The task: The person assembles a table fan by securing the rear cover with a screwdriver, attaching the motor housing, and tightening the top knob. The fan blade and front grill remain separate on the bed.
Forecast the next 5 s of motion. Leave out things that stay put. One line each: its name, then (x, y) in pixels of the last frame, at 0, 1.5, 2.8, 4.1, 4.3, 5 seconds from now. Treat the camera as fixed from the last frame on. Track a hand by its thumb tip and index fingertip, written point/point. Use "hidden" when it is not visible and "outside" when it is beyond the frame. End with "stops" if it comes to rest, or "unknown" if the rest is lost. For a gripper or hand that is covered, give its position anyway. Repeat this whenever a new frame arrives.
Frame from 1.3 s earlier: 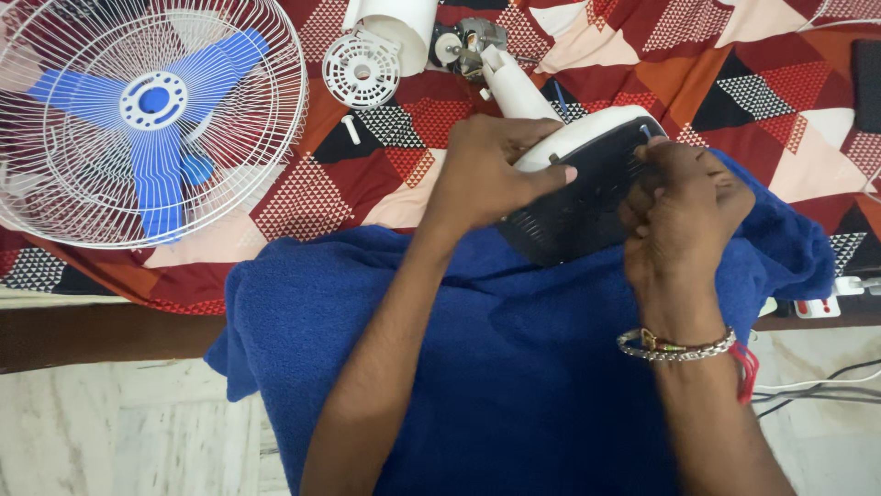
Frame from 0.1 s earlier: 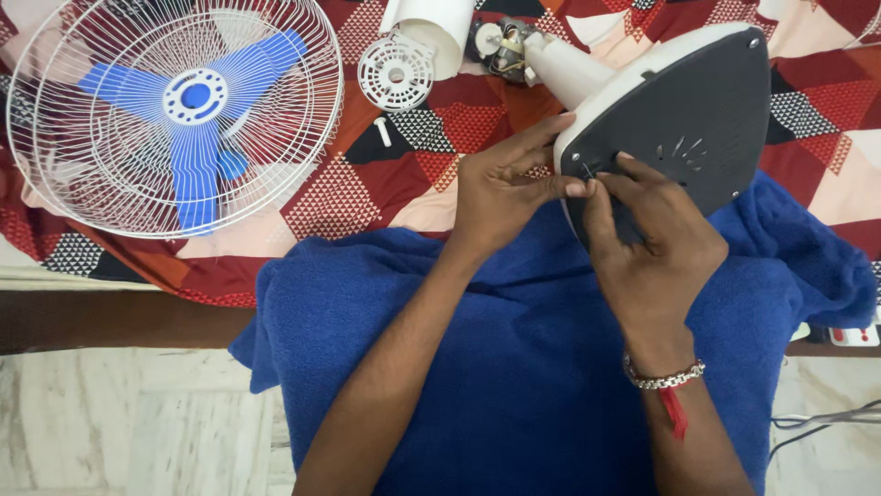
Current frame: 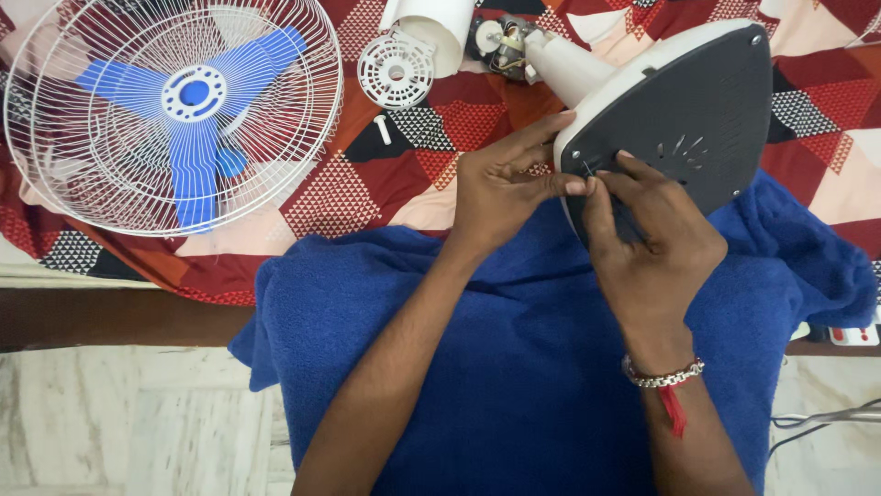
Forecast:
thin blue screwdriver: (600, 185) (627, 193) (617, 193) (618, 188) (624, 189) (599, 169)
right hand: (594, 185)/(605, 183) (597, 165)/(614, 179) (595, 172)/(611, 192) (599, 180)/(610, 179) (602, 167)/(613, 176) (614, 169)/(615, 161)

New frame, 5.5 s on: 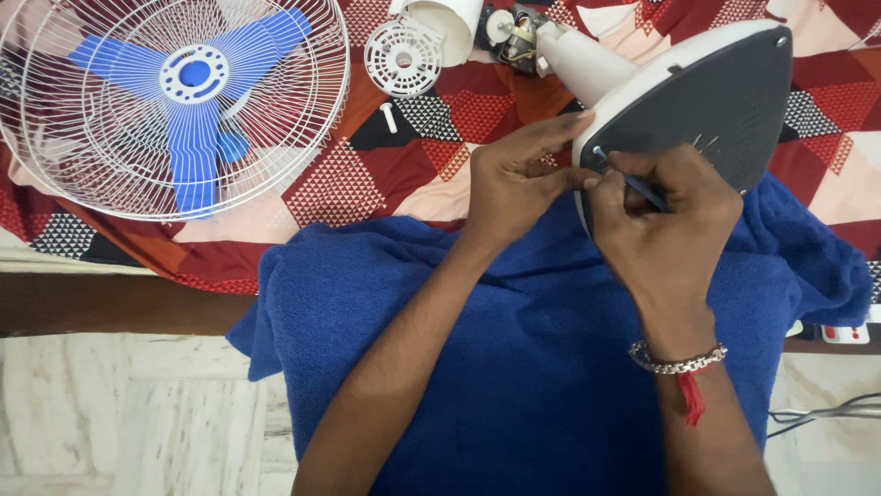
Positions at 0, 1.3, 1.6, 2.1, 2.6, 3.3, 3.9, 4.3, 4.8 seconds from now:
thin blue screwdriver: (636, 183) (629, 168) (601, 150) (621, 167) (606, 160) (620, 164) (610, 163) stops
right hand: (615, 171)/(621, 170) (621, 152)/(634, 183) (617, 146)/(612, 169) (615, 158)/(640, 170) (607, 170)/(629, 184) (628, 162)/(651, 183) (623, 164)/(621, 188) (616, 150)/(639, 178) (601, 178)/(617, 187)

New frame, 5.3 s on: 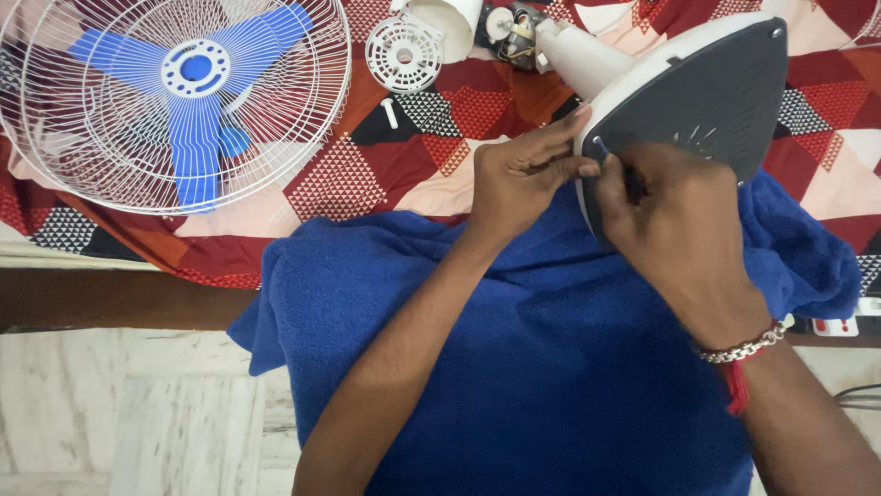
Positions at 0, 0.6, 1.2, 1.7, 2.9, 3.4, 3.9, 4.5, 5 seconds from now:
white table fan body with motor and black-bottomed base: (644, 99) (649, 99) (648, 90) (644, 94) (644, 91) (643, 91) (630, 95) (604, 94) (606, 94)
thin blue screwdriver: (607, 153) (627, 176) (634, 169) (605, 144) (607, 145) (602, 141) (793, 138) (734, 181) (730, 195)
left hand: (583, 163)/(584, 114) (590, 164)/(590, 116) (590, 158)/(590, 108) (591, 161)/(583, 106) (586, 157)/(582, 104) (584, 154)/(580, 101) (557, 119)/(538, 80) (514, 104)/(495, 68) (517, 105)/(497, 69)
right hand: (610, 164)/(623, 179) (632, 149)/(621, 162) (617, 156)/(637, 162) (618, 179)/(621, 152) (602, 151)/(624, 160) (611, 145)/(614, 157) (811, 152)/(781, 156) (740, 188)/(751, 197) (792, 124)/(784, 127)

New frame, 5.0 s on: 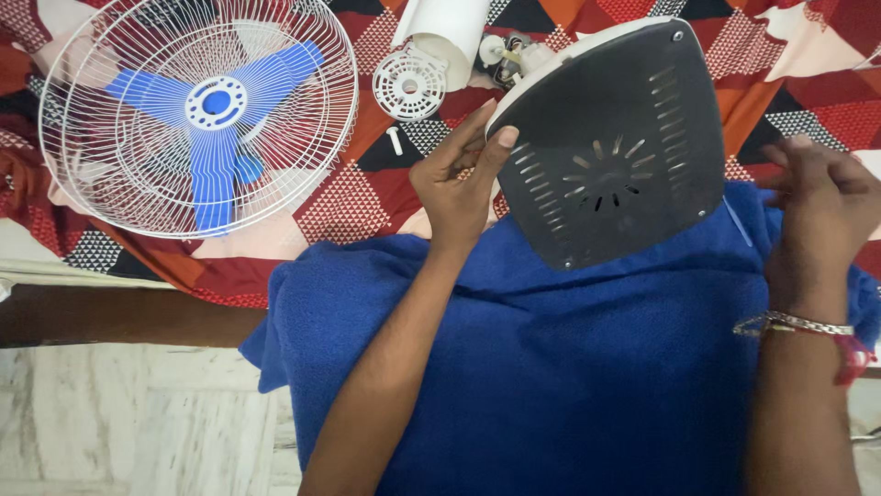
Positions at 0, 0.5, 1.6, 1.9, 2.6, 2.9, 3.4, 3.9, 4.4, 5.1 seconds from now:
white table fan body with motor and black-bottomed base: (592, 127) (590, 128) (556, 148) (537, 146) (546, 148) (524, 165) (534, 161) (555, 175) (584, 145) (602, 68)
thin blue screwdriver: hidden hidden (608, 116) (608, 116) (608, 116) (608, 116) (673, 115) (714, 129) (760, 146) (760, 146)
left hand: (508, 138)/(489, 105) (509, 132)/(494, 94) (522, 242)/(518, 181) (516, 234)/(514, 160) (574, 145)/(545, 146) (541, 152)/(532, 159) (541, 149)/(535, 154) (561, 169)/(566, 155) (590, 166)/(599, 92) (596, 114)/(582, 7)
right hand: (796, 152)/(789, 154) (644, 225)/(657, 178) (665, 214)/(673, 167) (626, 232)/(632, 183) (636, 176)/(629, 171) (629, 152)/(628, 156) (684, 141)/(701, 148) (698, 129)/(695, 140) (615, 143)/(611, 81) (621, 85)/(627, 23)

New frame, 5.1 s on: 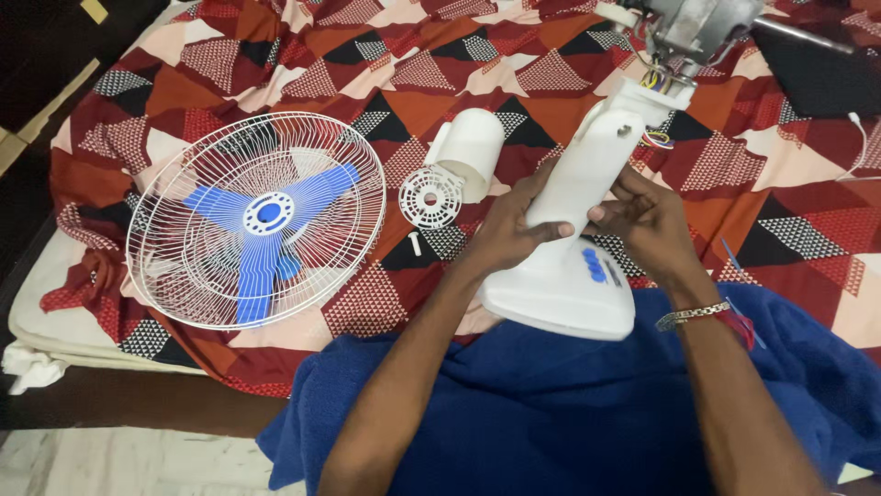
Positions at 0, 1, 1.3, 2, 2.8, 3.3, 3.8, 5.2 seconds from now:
white table fan body with motor and black-bottomed base: (575, 200) (539, 228) (539, 238) (535, 225) (527, 248) (534, 240) (543, 231) (540, 231)
left hand: (573, 233)/(557, 157) (551, 253)/(524, 191) (542, 257)/(500, 189) (595, 194)/(522, 164) (563, 207)/(532, 167) (514, 183)/(491, 128) (470, 97)/(486, 71) (501, 78)/(466, 52)
right hand: (590, 212)/(590, 169) (540, 206)/(563, 184) (542, 206)/(566, 187) (641, 173)/(687, 127) (651, 122)/(658, 91) (692, 142)/(643, 145) (557, 191)/(596, 108) (539, 188)/(547, 156)

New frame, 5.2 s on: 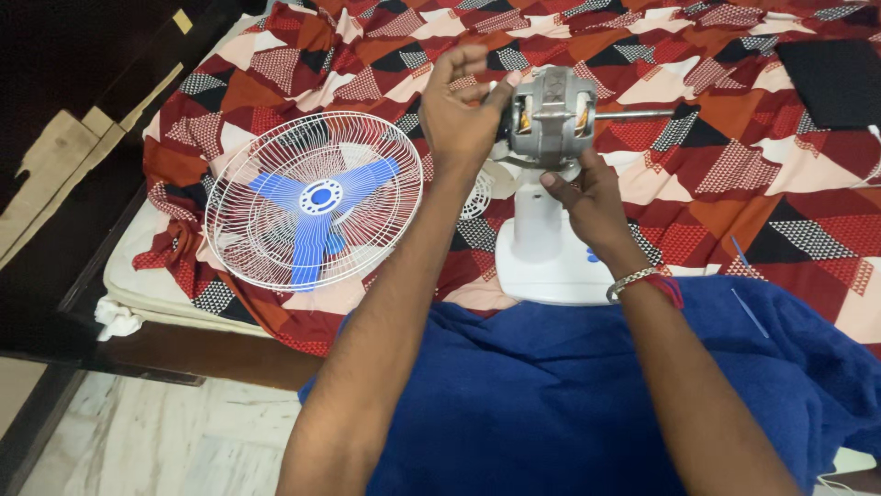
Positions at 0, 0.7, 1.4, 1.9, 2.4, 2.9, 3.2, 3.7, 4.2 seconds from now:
white plastic motor housing: (498, 172) (498, 172) (498, 172) (494, 156) (465, 98) (397, 152) (402, 154) (405, 161) (406, 193)
left hand: (509, 80)/(480, 60) (448, 118)/(459, 104) (469, 193)/(461, 175) (476, 149)/(477, 154) (440, 150)/(448, 141) (427, 218)/(419, 199) (431, 219)/(426, 202) (452, 238)/(451, 201) (416, 254)/(337, 137)
right hand: (543, 177)/(552, 150) (598, 187)/(611, 145) (564, 268)/(599, 214) (571, 267)/(610, 217) (569, 272)/(607, 218) (564, 265)/(626, 222) (555, 238)/(625, 193) (438, 249)/(463, 128) (482, 241)/(497, 88)

